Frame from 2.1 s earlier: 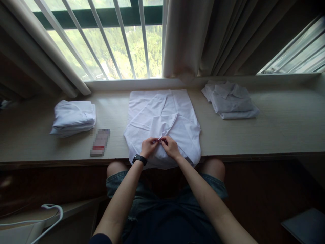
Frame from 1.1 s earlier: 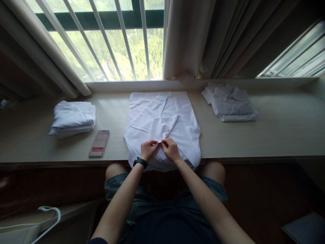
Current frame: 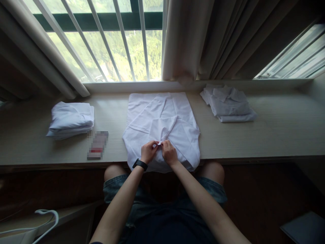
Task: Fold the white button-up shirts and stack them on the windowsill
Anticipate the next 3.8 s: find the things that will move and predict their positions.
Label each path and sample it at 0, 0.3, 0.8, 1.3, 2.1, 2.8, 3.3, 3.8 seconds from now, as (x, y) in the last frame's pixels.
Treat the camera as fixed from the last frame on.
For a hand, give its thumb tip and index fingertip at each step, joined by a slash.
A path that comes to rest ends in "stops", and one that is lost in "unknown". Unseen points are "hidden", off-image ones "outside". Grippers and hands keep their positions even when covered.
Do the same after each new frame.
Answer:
left hand: (159, 146)/(159, 145) (159, 146)/(161, 146) (157, 145)/(158, 144) (157, 145)/(159, 141) (150, 145)/(152, 137) (150, 145)/(151, 136) (151, 146)/(152, 137) (186, 159)/(186, 148)
right hand: (162, 145)/(160, 144) (162, 145)/(161, 145) (162, 146)/(158, 145) (162, 146)/(160, 142) (152, 92)/(152, 91) (166, 107)/(165, 101) (177, 139)/(176, 131) (195, 127)/(195, 126)

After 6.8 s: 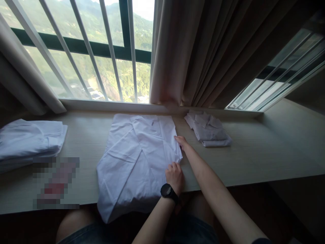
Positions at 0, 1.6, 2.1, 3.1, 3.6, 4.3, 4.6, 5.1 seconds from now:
white button-up shirt: (140, 163) (134, 164) (132, 164) (135, 167) (134, 166) (134, 168) (135, 169) (139, 165)
left hand: (180, 173)/(178, 167) (161, 170)/(158, 165) unknown
right hand: (173, 138)/(173, 139) (150, 112)/(151, 109) (149, 151)/(145, 146) (158, 187)/(155, 174) (138, 177)/(136, 165) (127, 172)/(126, 161) (125, 175)/(125, 164) (129, 162)/(131, 152)

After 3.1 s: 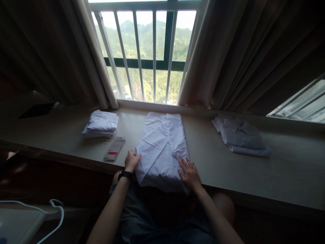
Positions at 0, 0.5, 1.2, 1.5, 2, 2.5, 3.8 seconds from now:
white button-up shirt: (162, 150) (162, 149) (162, 151) (163, 151) (166, 149) (165, 148) (170, 149)
left hand: (140, 154)/(132, 150) (143, 157)/(138, 154) (144, 174)/(142, 174) (138, 168)/(141, 172) (144, 154)/(142, 157) (145, 165)/(146, 166) (151, 169)/(154, 158)
right hand: (180, 170)/(178, 160) (165, 157)/(164, 149) (156, 152)/(156, 146) (155, 154)/(155, 147) (158, 146)/(159, 140) (160, 148)/(161, 142) (159, 154)/(161, 146)

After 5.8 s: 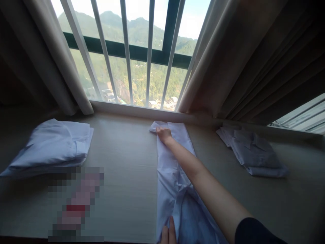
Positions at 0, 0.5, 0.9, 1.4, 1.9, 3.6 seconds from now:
white button-up shirt: (180, 186) (182, 183) (185, 187) (189, 196) (191, 198) (191, 202)
right hand: (160, 130)/(158, 129) (172, 121)/(174, 118) (180, 155)/(180, 153) (175, 184)/(179, 185) (182, 179)/(184, 174) (177, 197)/(171, 182)

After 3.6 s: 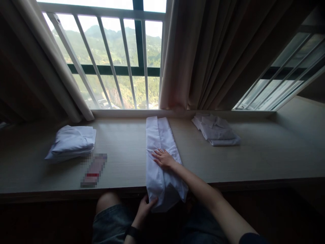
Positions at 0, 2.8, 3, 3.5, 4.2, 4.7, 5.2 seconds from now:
white button-up shirt: (164, 163) (171, 163) (172, 164) (170, 163) (165, 163) (161, 161) (163, 162)
left hand: (157, 196)/(155, 193) (123, 155)/(119, 148) (130, 154)/(129, 151) (142, 172)/(140, 174) (131, 169)/(132, 167) (165, 165)/(165, 156) (168, 168)/(169, 157)
right hand: (155, 161)/(152, 154) (164, 162)/(167, 154) (167, 165)/(166, 159) (170, 164)/(169, 163) (161, 175)/(157, 167) (213, 156)/(219, 157) (210, 157)/(213, 161)

